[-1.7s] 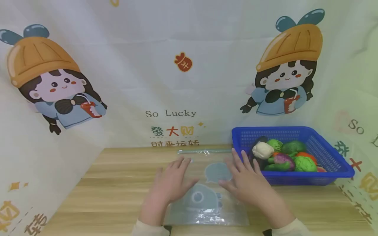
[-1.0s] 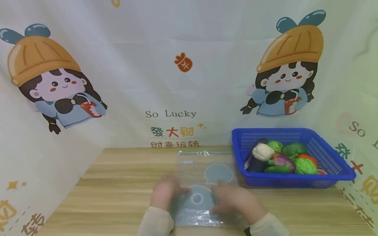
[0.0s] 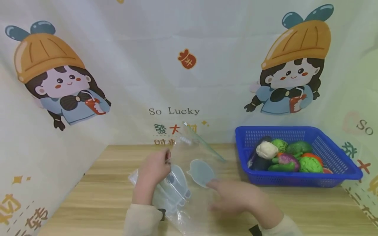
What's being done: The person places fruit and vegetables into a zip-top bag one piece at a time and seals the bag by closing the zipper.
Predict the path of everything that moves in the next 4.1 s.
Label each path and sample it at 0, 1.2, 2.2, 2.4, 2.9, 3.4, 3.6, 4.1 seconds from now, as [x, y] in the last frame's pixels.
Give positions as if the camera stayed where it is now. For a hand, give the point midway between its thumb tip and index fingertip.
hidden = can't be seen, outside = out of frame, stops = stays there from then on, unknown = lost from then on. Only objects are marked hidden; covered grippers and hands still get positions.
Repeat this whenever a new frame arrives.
clear zip-top bag: [186, 180] [204, 182] [206, 200] [206, 200] [208, 190] [205, 184] [208, 185] [214, 187]
left hand: [164, 160] [164, 140] [216, 170] [212, 171] [195, 163] [166, 157] [175, 158] [187, 169]
right hand: [202, 189] [225, 162] [212, 179] [214, 179] [221, 165] [233, 157] [227, 157] [230, 154]

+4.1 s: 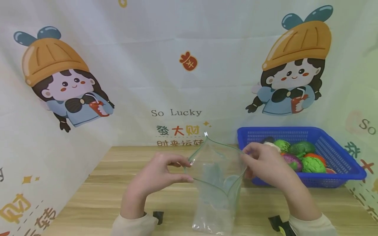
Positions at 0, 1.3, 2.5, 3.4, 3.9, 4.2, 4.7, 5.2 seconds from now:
clear zip-top bag: [216, 187] [219, 183] [211, 179] [209, 179] [207, 179] [207, 179] [208, 178] [207, 182]
green cabbage: [313, 166] [313, 166] [313, 166] [313, 166] [295, 150] [286, 142] [272, 130] [226, 152]
left hand: [189, 169] [202, 156] [199, 159] [199, 148] [198, 148] [199, 152] [199, 158] [201, 159]

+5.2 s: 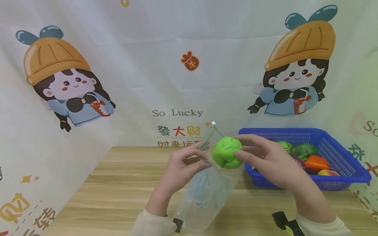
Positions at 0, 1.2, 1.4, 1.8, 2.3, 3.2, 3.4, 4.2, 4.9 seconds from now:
clear zip-top bag: [208, 183] [221, 167] [220, 169] [222, 170] [217, 170] stops
green cabbage: [228, 153] [220, 191] [216, 197] [217, 211] [215, 208] stops
white garlic bulb: [274, 151] [274, 151] [274, 151] [274, 151] [274, 151] [269, 153] [268, 153] [269, 154] [262, 130]
left hand: [202, 160] [187, 144] [185, 141] [186, 139] stops
right hand: [228, 143] [243, 133] [244, 132] [246, 132] [242, 128] [255, 149] [258, 151] [257, 152] [250, 128]

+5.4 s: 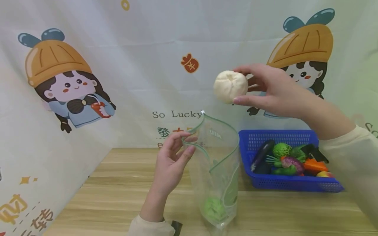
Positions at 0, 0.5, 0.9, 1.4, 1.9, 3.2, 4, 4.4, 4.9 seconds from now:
white garlic bulb: [230, 87] [213, 132] [213, 182] [213, 184] stops
purple onion: [292, 165] [292, 165] [292, 165] [292, 165] [292, 165] [293, 163] [288, 151] [268, 113] [222, 128]
right hand: [225, 93] [207, 132] [214, 136] [212, 130] [226, 123] [271, 159] [267, 147] [252, 114] [212, 127]

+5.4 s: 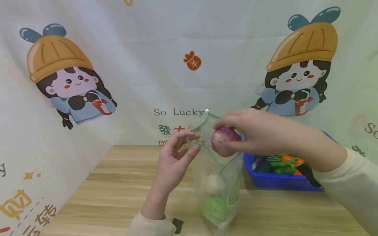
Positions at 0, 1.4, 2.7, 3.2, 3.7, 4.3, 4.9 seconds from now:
purple onion: [226, 141] [224, 187] [223, 188] stops
long green pepper: [287, 170] [287, 170] [283, 170] [282, 166] [274, 143] [250, 92] [224, 131]
right hand: [212, 139] [215, 137] [273, 165] [272, 162] [264, 136] [254, 90] [220, 124]

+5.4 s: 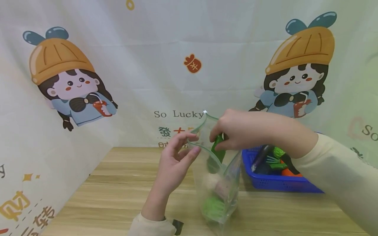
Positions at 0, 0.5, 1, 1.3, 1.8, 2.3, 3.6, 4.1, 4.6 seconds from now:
long green pepper: [216, 154] [204, 198] [204, 196] [205, 197] [208, 197] [206, 197] [201, 196] stops
right hand: [208, 147] [208, 144] [231, 141] [254, 147] [267, 143] [258, 145] [250, 152] [249, 156] unknown

